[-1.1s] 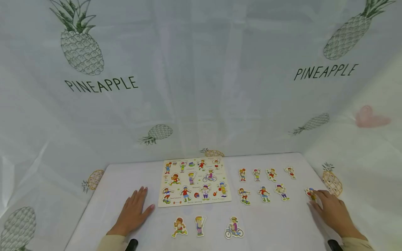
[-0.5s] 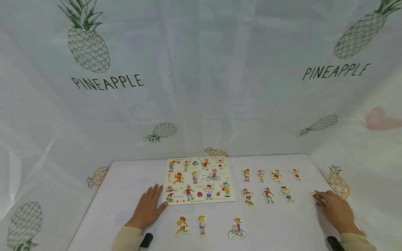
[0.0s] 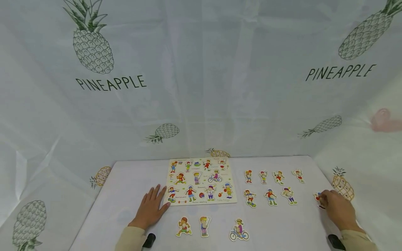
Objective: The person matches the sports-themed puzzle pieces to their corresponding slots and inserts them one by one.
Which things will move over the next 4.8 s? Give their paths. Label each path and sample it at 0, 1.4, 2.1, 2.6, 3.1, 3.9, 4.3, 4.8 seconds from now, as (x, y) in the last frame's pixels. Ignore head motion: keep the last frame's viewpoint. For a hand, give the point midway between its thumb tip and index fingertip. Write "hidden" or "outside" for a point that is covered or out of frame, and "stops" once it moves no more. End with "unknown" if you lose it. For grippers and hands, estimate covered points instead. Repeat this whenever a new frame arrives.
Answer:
puzzle piece of child in blue cap and yellow shirt: (320, 200) (270, 191) (245, 191) (234, 191) (229, 191) stops
right hand: (329, 203) (274, 191) (248, 191) (238, 191) (232, 191) (229, 191) (246, 191) (279, 197)

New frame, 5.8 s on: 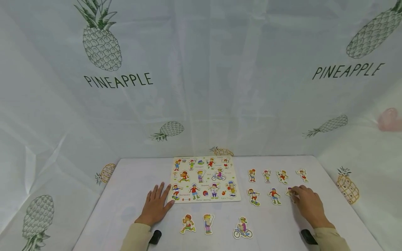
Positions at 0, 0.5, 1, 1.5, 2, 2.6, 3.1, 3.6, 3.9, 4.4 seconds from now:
puzzle piece of player in purple cap and white shirt: (293, 195) (289, 194) (273, 194) (252, 193) (236, 191) (223, 189) (216, 189) stops
right hand: (297, 199) (295, 196) (276, 195) (253, 193) (238, 192) (225, 190) (217, 190) (215, 191) stops

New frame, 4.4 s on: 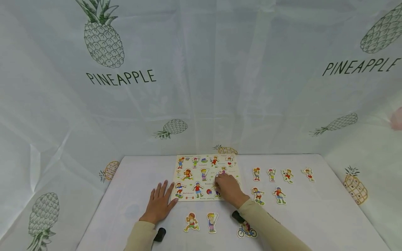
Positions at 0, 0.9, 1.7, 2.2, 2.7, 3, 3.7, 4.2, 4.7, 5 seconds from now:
cyclist puzzle piece: (247, 229) (247, 229) (247, 229) (245, 227) (240, 209) (235, 195) (228, 178) (224, 175) stops
right hand: (217, 192) (240, 206) (247, 235) (246, 235) (241, 214) (236, 199) (228, 180) (224, 176) stops

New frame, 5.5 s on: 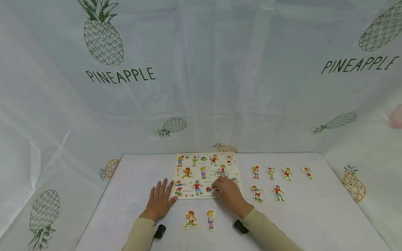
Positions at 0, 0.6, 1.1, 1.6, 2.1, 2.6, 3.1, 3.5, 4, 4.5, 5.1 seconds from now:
puzzle piece of blond child in purple with stick: (211, 220) (211, 220) (211, 220) (211, 220) (211, 200) (209, 184) (207, 175) (205, 173) stops
right hand: (214, 195) (210, 219) (212, 225) (210, 223) (211, 203) (208, 185) (206, 176) (204, 174) stops

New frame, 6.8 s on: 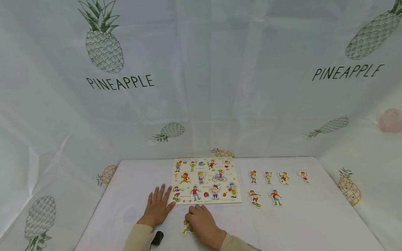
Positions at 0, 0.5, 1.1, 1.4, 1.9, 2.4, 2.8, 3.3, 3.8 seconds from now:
runner puzzle piece: (188, 225) (188, 226) (188, 226) (188, 226) (187, 219) (189, 188) (186, 181) stops
right hand: (187, 229) (188, 228) (188, 228) (188, 228) (188, 221) (188, 191) (187, 183) (185, 180) (184, 179)

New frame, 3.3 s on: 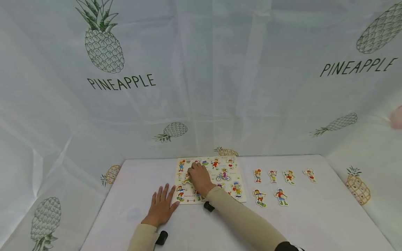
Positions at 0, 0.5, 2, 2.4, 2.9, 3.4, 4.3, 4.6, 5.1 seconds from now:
skateboarder puzzle piece: (260, 198) (260, 198) (260, 198) (260, 198) (260, 198) (260, 198) (259, 198) (253, 197) (236, 200)
right hand: (188, 179) (188, 178) (226, 189) (249, 194) (264, 198) (264, 201) (263, 198) (256, 199) (238, 201)

